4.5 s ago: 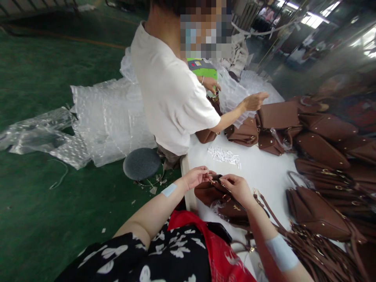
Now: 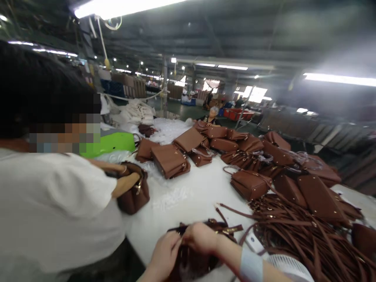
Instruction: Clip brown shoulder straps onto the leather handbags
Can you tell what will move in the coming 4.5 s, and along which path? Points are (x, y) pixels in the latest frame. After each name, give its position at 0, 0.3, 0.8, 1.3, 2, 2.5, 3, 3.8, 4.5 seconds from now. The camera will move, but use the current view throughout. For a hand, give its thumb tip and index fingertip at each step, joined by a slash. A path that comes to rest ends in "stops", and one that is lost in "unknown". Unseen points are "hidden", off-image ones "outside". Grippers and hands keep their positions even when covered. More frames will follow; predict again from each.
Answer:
brown leather handbag: (197, 252) (201, 249) (195, 253) (203, 253) (206, 249) (214, 251) stops
brown shoulder strap: (247, 233) (232, 259) (234, 265) outside (258, 262) (268, 256) outside outside (245, 275)
left hand: (180, 240)/(183, 250) (173, 240)/(175, 250) (160, 244)/(162, 252) (204, 256)/(205, 239) (209, 266)/(210, 256) (234, 271)/(234, 244) outside (118, 278)/(109, 276) (238, 277)/outside
right hand: (185, 245)/(185, 251) (204, 217)/(201, 217) (210, 242)/(203, 237) (210, 237)/(209, 239) (239, 230)/(241, 233) (255, 263)/(253, 265) outside/(273, 279) outside (244, 277)/(240, 275)

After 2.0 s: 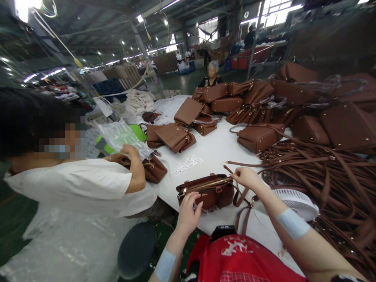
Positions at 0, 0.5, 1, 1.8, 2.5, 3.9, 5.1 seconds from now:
brown shoulder strap: (241, 196) (231, 190) (178, 211) (179, 225) (217, 203) (249, 206) (242, 213)
left hand: (200, 203)/(201, 197) (213, 203)/(210, 187) (118, 223)/(116, 223) (131, 213)/(132, 213) (217, 206)/(218, 213) (233, 177)/(230, 179) (236, 181)/(233, 183)
right hand: (231, 177)/(235, 179) (229, 196)/(230, 197) (238, 208)/(239, 204) (229, 222)/(232, 225) (220, 205)/(221, 205) (242, 180)/(245, 188) (237, 183)/(234, 186)

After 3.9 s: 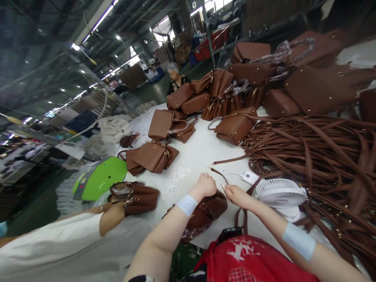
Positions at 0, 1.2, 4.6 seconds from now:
brown leather handbag: (203, 213) (206, 212) (151, 158)
brown shoulder strap: (240, 213) (240, 218) (156, 154)
left hand: (215, 187)/(214, 188) (221, 188)/(219, 190) (208, 193)/(208, 182)
right hand: (223, 188)/(228, 197) (222, 191)/(221, 194) (218, 130)/(220, 128)

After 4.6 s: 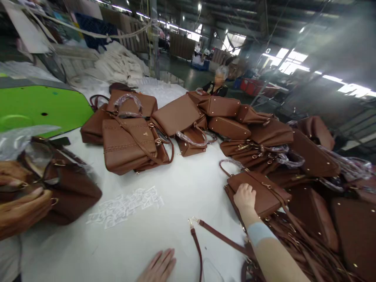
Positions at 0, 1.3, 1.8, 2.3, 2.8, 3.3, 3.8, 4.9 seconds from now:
brown leather handbag: (258, 194) outside outside outside outside outside stops
left hand: (163, 279)/(177, 261) outside unknown
right hand: (240, 190)/(242, 187) outside unknown

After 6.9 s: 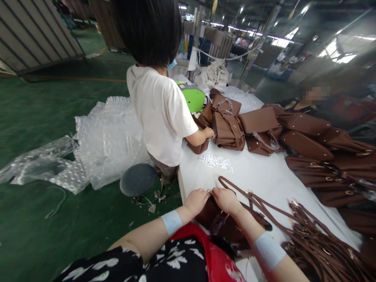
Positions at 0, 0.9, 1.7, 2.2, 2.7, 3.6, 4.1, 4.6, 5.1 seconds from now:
brown leather handbag: (226, 222) (212, 209) (222, 220) (215, 220) (231, 223) (239, 228) stops
brown shoulder strap: (241, 192) (233, 187) (229, 182) (226, 183) (260, 256) outside stops
left hand: (209, 195)/(208, 199) (202, 196)/(207, 193) (206, 196)/(207, 198) (208, 195)/(208, 196) (205, 193)/(207, 193) outside outside outside (244, 265)/(240, 263)
right hand: (212, 191)/(214, 196) (216, 193)/(211, 197) (213, 193)/(213, 197) (213, 197)/(214, 200) (266, 222)/(262, 220) outside outside outside (255, 278)/(245, 270)

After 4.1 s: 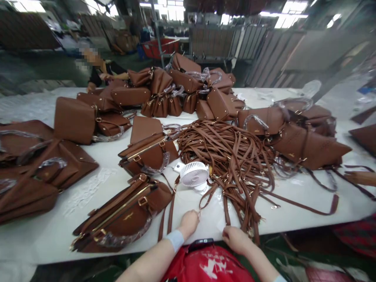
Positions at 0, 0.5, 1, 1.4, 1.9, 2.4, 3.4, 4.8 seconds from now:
brown leather handbag: (123, 215) (123, 215) (123, 215) (123, 219) (135, 213) (126, 221) (131, 220) (121, 226)
brown shoulder strap: (172, 205) (172, 205) (172, 205) (141, 224) (106, 223) (88, 234) (94, 233) (87, 234)
left hand: (198, 219)/(198, 219) (183, 220)/(183, 222) (107, 253)/(107, 255) (49, 267)/(63, 262) (78, 243)/(87, 238) (47, 258)/(60, 252) (62, 260)/(76, 250) (36, 268)/(52, 269)
right hand: (226, 237)/(224, 239) (210, 219)/(210, 222) (113, 250)/(113, 252) (52, 243)/(65, 238) (69, 236)/(78, 234) (56, 253)/(59, 255) (64, 252)/(77, 250) (41, 250)/(60, 243)

